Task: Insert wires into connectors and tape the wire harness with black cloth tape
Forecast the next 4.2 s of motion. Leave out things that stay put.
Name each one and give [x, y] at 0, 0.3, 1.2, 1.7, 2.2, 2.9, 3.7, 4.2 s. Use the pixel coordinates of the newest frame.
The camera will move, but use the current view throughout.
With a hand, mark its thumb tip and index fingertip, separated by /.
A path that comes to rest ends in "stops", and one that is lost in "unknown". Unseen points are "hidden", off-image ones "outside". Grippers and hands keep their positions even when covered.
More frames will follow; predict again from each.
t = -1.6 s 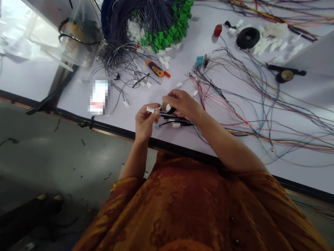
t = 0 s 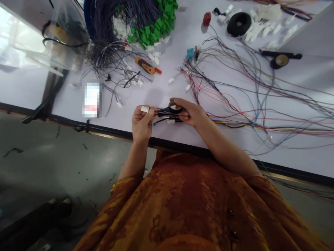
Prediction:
small black cloth tape roll: [175, 107] [174, 109] [185, 107] [185, 107] [184, 113] [184, 132] [195, 120] [242, 89]
wire harness with black taped branches: [162, 112] [163, 112] [171, 109] [174, 118] [172, 122] [169, 121] [173, 99] [217, 50]
left hand: [154, 109]/[150, 107] [160, 106]/[163, 110] [170, 111]/[169, 103] [179, 115]/[181, 116] [176, 123]/[180, 123] [171, 119]/[173, 122] [185, 99]/[183, 102] [239, 50]/[241, 60]
right hand: [173, 101]/[170, 102] [175, 106]/[172, 105] [186, 102]/[181, 102] [185, 116]/[185, 111] [181, 111]/[183, 109] [179, 131]/[176, 124] [240, 161]/[236, 153] [195, 163]/[194, 157]

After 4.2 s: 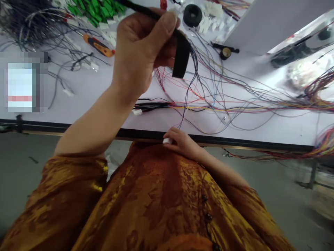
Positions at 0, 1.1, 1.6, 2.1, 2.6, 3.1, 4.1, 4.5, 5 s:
small black cloth tape roll: [181, 57] [154, 129] [147, 125] [140, 115] [142, 101] [147, 100] [149, 99] [147, 97] [149, 100]
wire harness with black taped branches: [157, 17] [141, 124] [134, 112] [132, 105] [134, 84] [140, 77] [146, 77] stops
left hand: [170, 14]/[178, 29] [149, 121]/[151, 123] [140, 117]/[145, 120] [134, 103]/[140, 108] [138, 80]/[145, 82] [149, 76]/[152, 87] [156, 78]/[149, 92] [152, 75]/[152, 90] [154, 80]/[152, 94]
right hand: [165, 146]/[164, 141] [195, 105]/[194, 108] [139, 97]/[138, 99] [138, 98]/[139, 100] [138, 86]/[144, 89] [131, 67]/[136, 70] [133, 60]/[142, 67] [132, 60]/[144, 70] [133, 66]/[141, 71]

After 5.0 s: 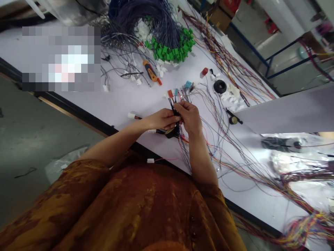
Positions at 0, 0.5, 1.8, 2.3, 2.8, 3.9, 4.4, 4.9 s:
small black cloth tape roll: [170, 131] [171, 130] [204, 141] [203, 147] [193, 138] hidden [176, 115] [181, 122]
wire harness with black taped branches: [176, 114] [177, 114] [206, 125] [210, 133] [183, 122] [166, 119] [164, 119] [163, 117]
left hand: [183, 120]/[174, 128] [181, 119]/[179, 124] [207, 130]/[198, 135] [208, 136]/[201, 139] [188, 124]/[182, 132] [172, 116]/[169, 121] [169, 119]/[168, 122] [166, 115]/[166, 120]

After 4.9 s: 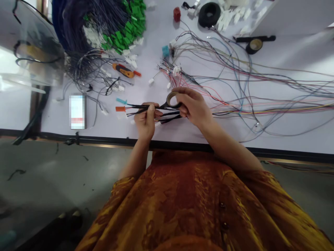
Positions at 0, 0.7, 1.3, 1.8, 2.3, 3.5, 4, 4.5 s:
small black cloth tape roll: [174, 100] [169, 113] [179, 99] [174, 114] [187, 102] [183, 105] [196, 107] [184, 112]
wire harness with black taped branches: [152, 107] [153, 115] [159, 108] [165, 99] [169, 107] [179, 120] [175, 107] [178, 99]
left hand: [153, 103]/[159, 108] [156, 111]/[162, 112] [161, 107]/[163, 105] [172, 96]/[172, 105] [172, 105]/[172, 107] [185, 120]/[187, 120] [187, 106]/[185, 108] [191, 103]/[186, 108]
right hand: [175, 99]/[172, 95] [188, 91]/[186, 91] [181, 95]/[178, 94] [175, 120]/[175, 110] [188, 99]/[185, 98] [185, 102]/[185, 101] [198, 102]/[197, 102] [179, 126]/[177, 121]

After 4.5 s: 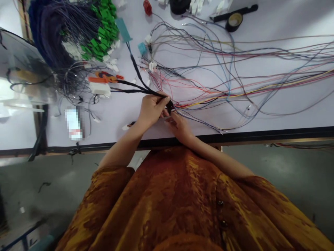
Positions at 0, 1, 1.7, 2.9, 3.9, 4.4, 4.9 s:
small black cloth tape roll: [169, 107] [177, 103] [182, 106] [176, 114] [167, 100] [176, 100] [182, 108]
wire harness with black taped branches: [158, 95] [157, 113] [160, 108] [161, 110] [175, 114] [160, 113] [164, 114]
left hand: [171, 97]/[169, 102] [164, 109]/[166, 112] [170, 107]/[171, 106] [168, 108]/[171, 108] [174, 108]/[176, 110] [167, 107]/[169, 110] [174, 109]/[174, 110]
right hand: [166, 122]/[164, 118] [173, 97]/[174, 97] [180, 104]/[180, 100] [173, 92]/[172, 91] [169, 120]/[167, 116] [176, 107]/[175, 107] [178, 110]/[176, 108]

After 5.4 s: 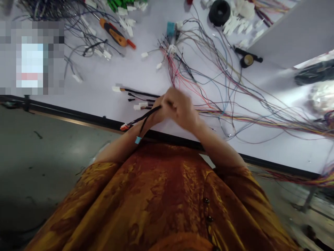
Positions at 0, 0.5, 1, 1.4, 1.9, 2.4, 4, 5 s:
small black cloth tape roll: [176, 93] [164, 73] stops
wire harness with black taped branches: [156, 109] [158, 99] [155, 108] [161, 109] [164, 107] [164, 108] [154, 107] [154, 107]
short wire with white connector: [77, 78] [77, 78] [77, 78] [77, 78] [77, 78] [77, 78] [114, 43] [254, 110]
left hand: [176, 101]/[175, 105] [168, 92]/[167, 99] [117, 109]/[109, 103] [147, 112]/[157, 109] [155, 107]/[161, 105] [161, 111]/[156, 107] [112, 47]/[107, 30] [138, 70]/[145, 20]
right hand: [161, 103]/[161, 110] [175, 100]/[173, 99] [177, 111]/[169, 106] [180, 114]/[178, 107] [180, 112]/[176, 107] [178, 112]/[177, 102] [113, 38]/[112, 36] [267, 95]/[243, 77]

